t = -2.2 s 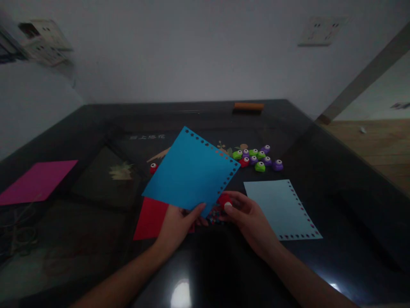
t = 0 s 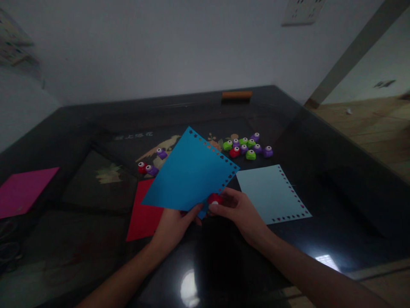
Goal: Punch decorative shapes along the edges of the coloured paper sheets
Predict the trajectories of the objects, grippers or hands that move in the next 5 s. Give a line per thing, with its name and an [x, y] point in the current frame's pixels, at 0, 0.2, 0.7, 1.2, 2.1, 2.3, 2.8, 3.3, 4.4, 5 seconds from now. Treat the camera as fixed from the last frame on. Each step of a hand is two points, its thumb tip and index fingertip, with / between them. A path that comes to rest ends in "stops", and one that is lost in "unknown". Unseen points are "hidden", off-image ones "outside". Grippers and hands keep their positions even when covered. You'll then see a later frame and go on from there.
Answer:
bright blue paper sheet: [191, 172] [191, 171] [190, 172] [190, 172] [190, 174] [190, 174] [188, 171] [183, 175] [182, 182] [182, 177]
left hand: [201, 204]/[200, 211] [201, 204]/[200, 211] [201, 205]/[200, 211] [201, 206]/[200, 215] [201, 207]/[199, 221] [201, 206]/[200, 219] [201, 206]/[200, 203] [200, 204]/[201, 208] [199, 212]/[198, 207] [201, 205]/[201, 204]

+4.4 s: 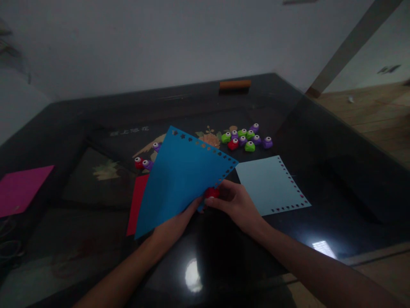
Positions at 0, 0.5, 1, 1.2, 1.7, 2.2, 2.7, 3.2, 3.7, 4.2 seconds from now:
bright blue paper sheet: [180, 176] [180, 172] [179, 173] [178, 174] [172, 173] [161, 165] [162, 165] [164, 162] [163, 159] [174, 154]
red craft punch: [211, 196] [212, 196] [210, 195] [210, 195] [211, 194] [213, 184] [219, 180] [207, 182] [200, 184] [230, 186]
right hand: [204, 202]/[205, 194] [205, 203]/[207, 194] [204, 204]/[207, 195] [204, 205]/[206, 195] [204, 205]/[206, 190] [218, 178]/[207, 183] [225, 170]/[208, 184] [205, 185]/[201, 178] [199, 181]/[196, 183] [229, 191]/[223, 182]

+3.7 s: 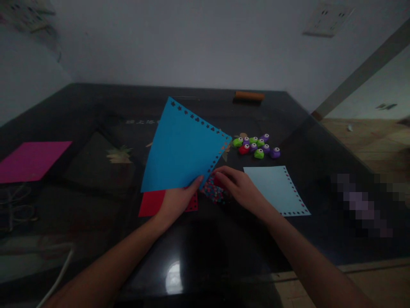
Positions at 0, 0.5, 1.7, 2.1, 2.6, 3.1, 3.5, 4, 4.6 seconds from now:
bright blue paper sheet: [184, 151] [195, 148] [206, 152] [209, 155] stops
red craft punch: [217, 178] [262, 186] [317, 138] [285, 143] [283, 146] [288, 145] stops
left hand: [201, 177]/[201, 183] [206, 180]/[200, 185] [210, 182]/[202, 185] [212, 186]/[205, 190] stops
right hand: [217, 175]/[211, 177] [244, 187]/[238, 179] [292, 141]/[295, 132] [273, 144]/[274, 142] [275, 143]/[276, 144] [277, 153]/[277, 152] [271, 152]/[270, 150] [265, 144]/[268, 145] [266, 140]/[267, 135]

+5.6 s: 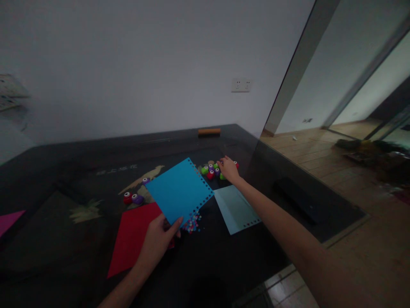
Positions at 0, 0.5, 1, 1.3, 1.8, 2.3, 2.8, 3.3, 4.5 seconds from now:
bright blue paper sheet: [180, 191] [180, 191] [191, 192] [201, 200] [206, 198] [235, 184] [241, 197] [242, 203] [241, 204]
left hand: [182, 218]/[179, 225] [183, 218]/[179, 225] [189, 222]/[188, 229] [194, 224]/[193, 234] [194, 220]/[196, 233] [212, 214]/[217, 224] [220, 230]/[227, 222] [220, 231]/[226, 217] [224, 236]/[228, 218]
right hand: [218, 162]/[218, 161] [228, 159]/[225, 157] [233, 189]/[227, 189] [224, 202]/[222, 196] [225, 201]/[224, 196] [252, 188]/[253, 185] [256, 197]/[257, 190] [256, 200]/[256, 192] [256, 200]/[256, 193]

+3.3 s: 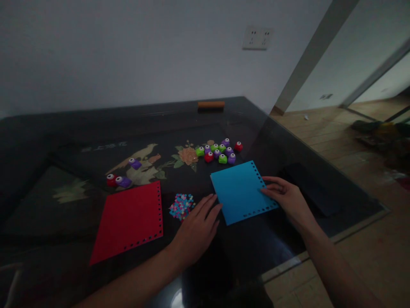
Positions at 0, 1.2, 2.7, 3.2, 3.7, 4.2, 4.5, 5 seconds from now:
left hand: [215, 220]/[223, 206] [220, 226]/[226, 206] [219, 226]/[226, 207] [220, 227]/[230, 213] [176, 210]/[191, 198] [99, 196]/[109, 189] [106, 201]/[115, 194] [123, 209]/[122, 191]
right hand: [260, 189]/[261, 179] [260, 189]/[260, 179] [263, 188]/[261, 181] [262, 188]/[262, 181] [263, 186]/[263, 179] [264, 181]/[263, 174] [210, 180]/[205, 172] [149, 200]/[152, 179]

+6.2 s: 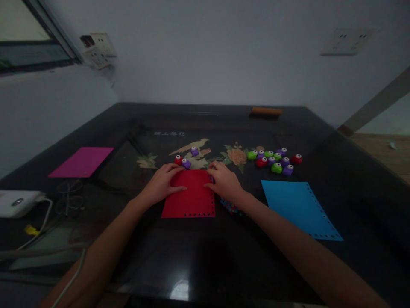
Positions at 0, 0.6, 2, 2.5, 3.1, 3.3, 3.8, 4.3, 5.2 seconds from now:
red paper sheet: [190, 193] [190, 193] [247, 171] [247, 170] [250, 169] [250, 171] [250, 170] [252, 168] [262, 164]
red craft punch: [178, 160] [178, 160] [178, 160] [178, 160] [178, 160] [178, 160] [178, 159] [172, 160] [220, 189]
left hand: [186, 188]/[186, 170] [185, 181]/[184, 166] [228, 187]/[227, 195] [222, 188]/[221, 196] [207, 175]/[209, 178] [177, 156]/[179, 156] [180, 164]/[180, 154] [178, 162]/[176, 155] [221, 185]/[219, 179]
right hand: [206, 185]/[207, 177] [206, 184]/[208, 180] [250, 190]/[249, 188] [246, 192]/[248, 194] [246, 192]/[249, 196] [247, 191]/[250, 195] [247, 191]/[249, 196] [248, 190]/[251, 194] [253, 186]/[254, 190]

